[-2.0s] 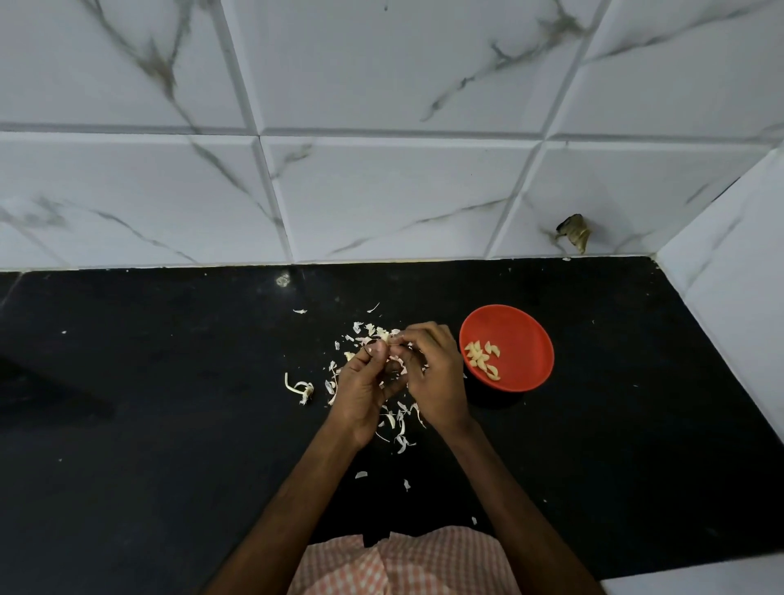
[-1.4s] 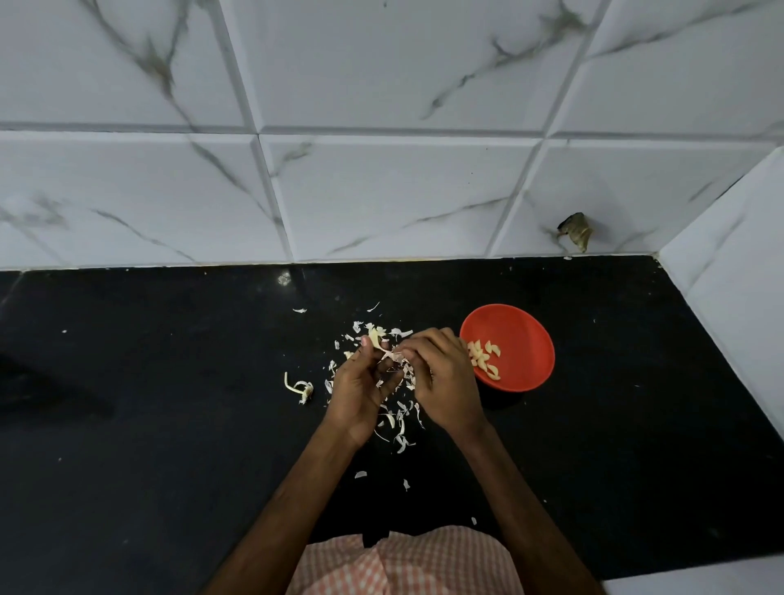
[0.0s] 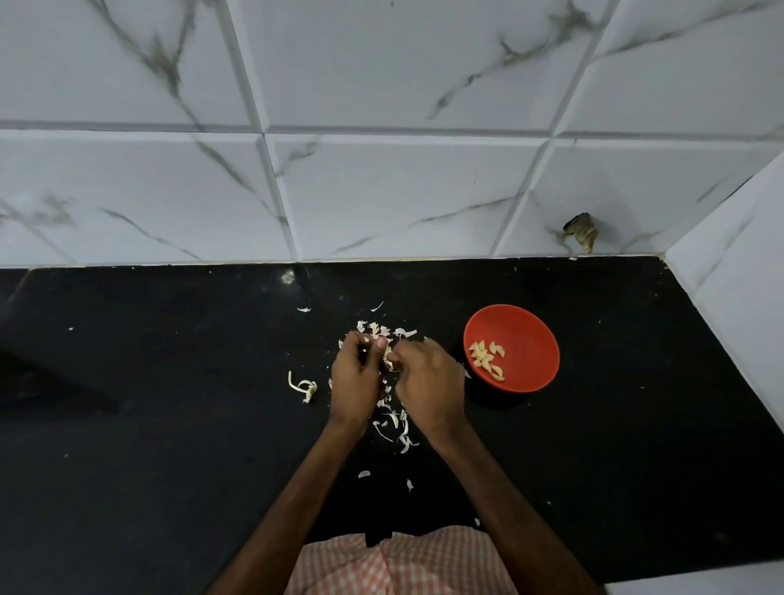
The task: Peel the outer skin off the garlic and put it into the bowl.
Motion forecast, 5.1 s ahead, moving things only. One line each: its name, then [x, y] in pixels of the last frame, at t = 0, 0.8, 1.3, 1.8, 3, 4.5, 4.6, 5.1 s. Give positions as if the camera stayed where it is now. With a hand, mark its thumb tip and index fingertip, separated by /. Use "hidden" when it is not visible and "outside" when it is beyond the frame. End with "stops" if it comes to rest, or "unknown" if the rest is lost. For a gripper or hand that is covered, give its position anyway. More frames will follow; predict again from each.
garlic clove: [387, 351] [385, 346] [381, 343] [379, 349] [379, 337] [381, 341] stops
left hand: [382, 339]/[383, 352] [379, 339]/[387, 345] [376, 343]/[385, 342] [371, 345]/[380, 345] [380, 343]/[374, 345] [378, 341]/[377, 340] [367, 337]/[370, 342] [373, 342]/[376, 349]
right hand: [400, 360]/[394, 360] [391, 344]/[383, 359] [387, 339]/[384, 359] [389, 337]/[377, 353] [384, 331]/[382, 334] [374, 346]/[380, 344] [376, 349]/[379, 347] [389, 345]/[385, 339]

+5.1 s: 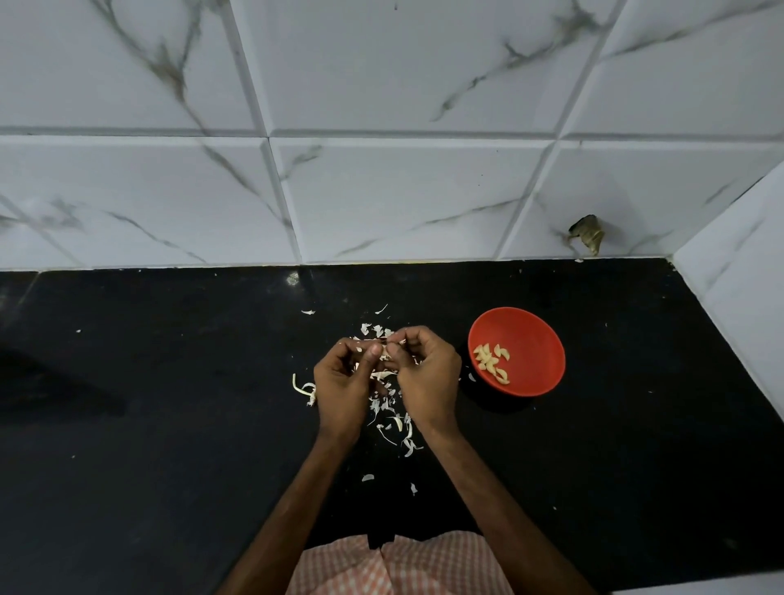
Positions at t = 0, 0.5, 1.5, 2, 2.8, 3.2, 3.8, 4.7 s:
left hand: [377, 345]/[380, 352] [367, 343]/[370, 352] [378, 347]/[388, 341] [371, 345]/[372, 351] [382, 351]/[378, 352] [383, 358]/[374, 355] [387, 353]/[385, 352] [361, 358]/[360, 337]

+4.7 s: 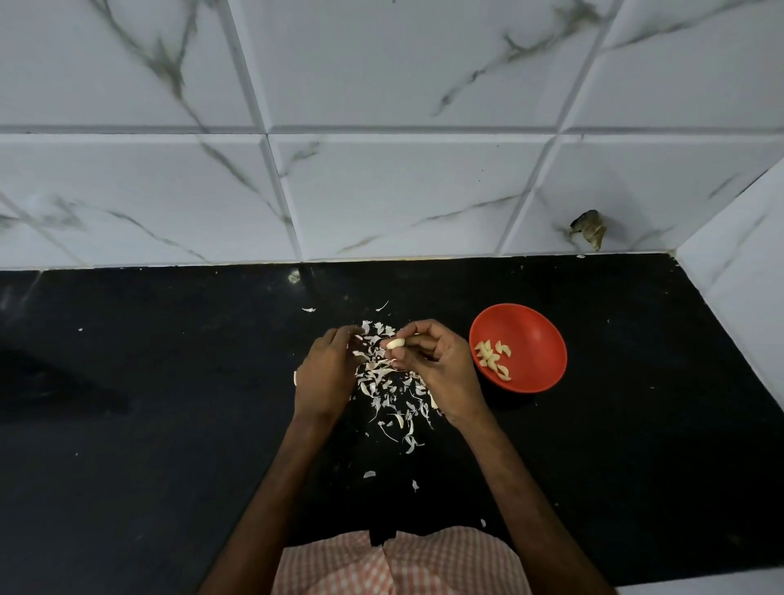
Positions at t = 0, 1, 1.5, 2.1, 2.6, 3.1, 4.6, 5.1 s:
garlic clove: [396, 343] [393, 343] [387, 346] [376, 345] [407, 343] [492, 353] hidden hidden
garlic clove: hidden hidden hidden hidden hidden hidden [366, 376] [383, 373]
left hand: [361, 355]/[361, 334] [389, 348]/[388, 347] [381, 348]/[388, 345] [374, 343]/[382, 341] [406, 348]/[401, 345] [377, 379]/[373, 365] [367, 388]/[370, 377] [385, 386]/[390, 374]
right hand: [392, 350]/[399, 337] [396, 349]/[398, 349] [399, 343]/[397, 345] [405, 350]/[412, 349] [409, 340]/[396, 329] [493, 351]/[488, 345] [366, 371]/[357, 380] [385, 373]/[375, 376]

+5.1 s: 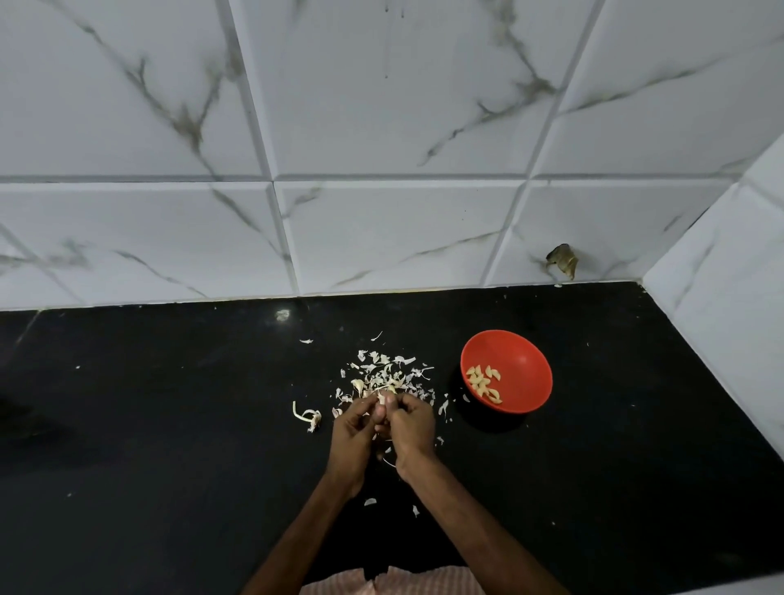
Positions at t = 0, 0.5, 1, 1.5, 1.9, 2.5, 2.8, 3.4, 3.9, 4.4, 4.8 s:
garlic clove: [382, 397] [381, 400] [378, 405] [376, 404] [386, 403] [392, 390] [395, 386] [393, 378] [398, 386] [386, 381] [389, 378]
left hand: [384, 409]/[388, 398] [379, 400]/[401, 409] [369, 405]/[385, 413] [370, 421]/[376, 404] [379, 424]/[381, 404] [388, 387]/[394, 383] [390, 382]/[398, 408] [385, 378]/[402, 413] [392, 378]/[392, 410] [377, 369]/[386, 409] [381, 379]/[385, 403]
right hand: [384, 398]/[374, 400] [381, 402]/[372, 410] [385, 399]/[373, 409] [392, 411]/[393, 408] [404, 407]/[404, 394] [416, 402]/[416, 393] [406, 392]/[398, 386] [396, 371]/[398, 387] [408, 371]/[397, 400] [395, 370]/[390, 394] [398, 370]/[393, 384]

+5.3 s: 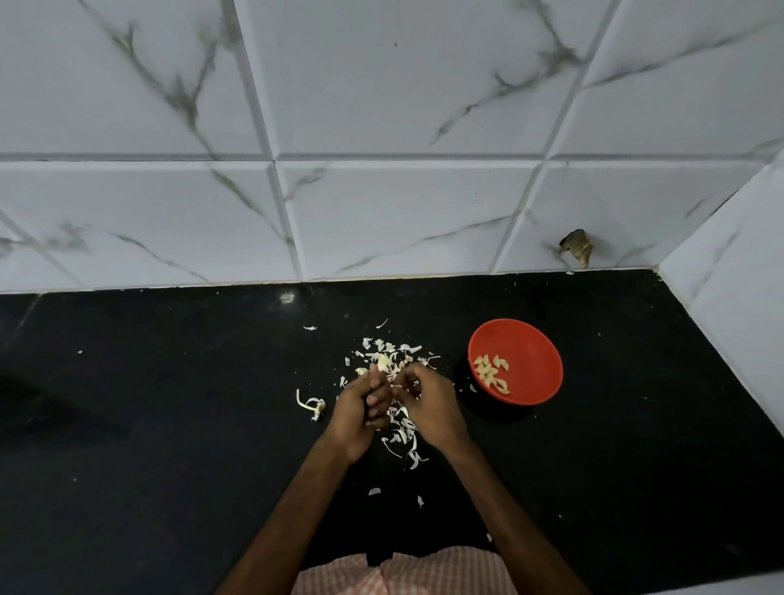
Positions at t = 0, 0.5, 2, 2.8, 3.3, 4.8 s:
left hand: [379, 371]/[376, 388] [392, 369]/[386, 399] [371, 353]/[380, 381] [379, 352]/[381, 383] [389, 361]/[392, 353] [379, 349]/[386, 356]
right hand: [395, 388]/[395, 384] [396, 360]/[402, 389] [383, 356]/[368, 374] [389, 358]/[390, 381] [397, 343]/[378, 376] [391, 354]/[390, 349]

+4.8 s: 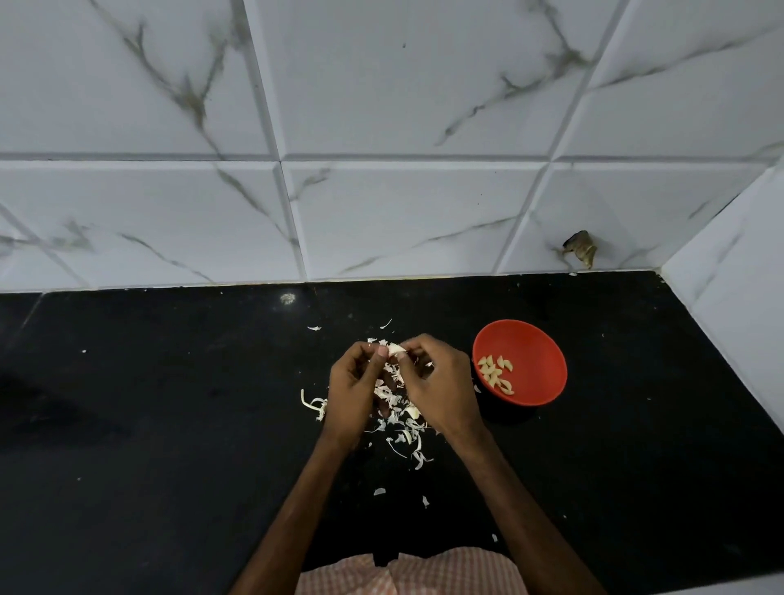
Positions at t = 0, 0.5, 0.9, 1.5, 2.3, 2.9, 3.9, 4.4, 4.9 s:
left hand: [386, 349]/[392, 355] [390, 355]/[395, 347] [388, 359]/[377, 365] [399, 367]/[386, 376] [394, 360]/[391, 368] [386, 356]/[390, 364] [391, 358]/[388, 368] [396, 365]/[393, 375] [389, 359]/[393, 365]
right hand: [398, 354]/[397, 349] [398, 355]/[399, 366] [395, 353]/[393, 352] [395, 363]/[398, 363] [395, 360]/[396, 362] [395, 354]/[394, 356] [392, 359]/[391, 364] [389, 365]/[393, 370] [393, 351]/[396, 342]

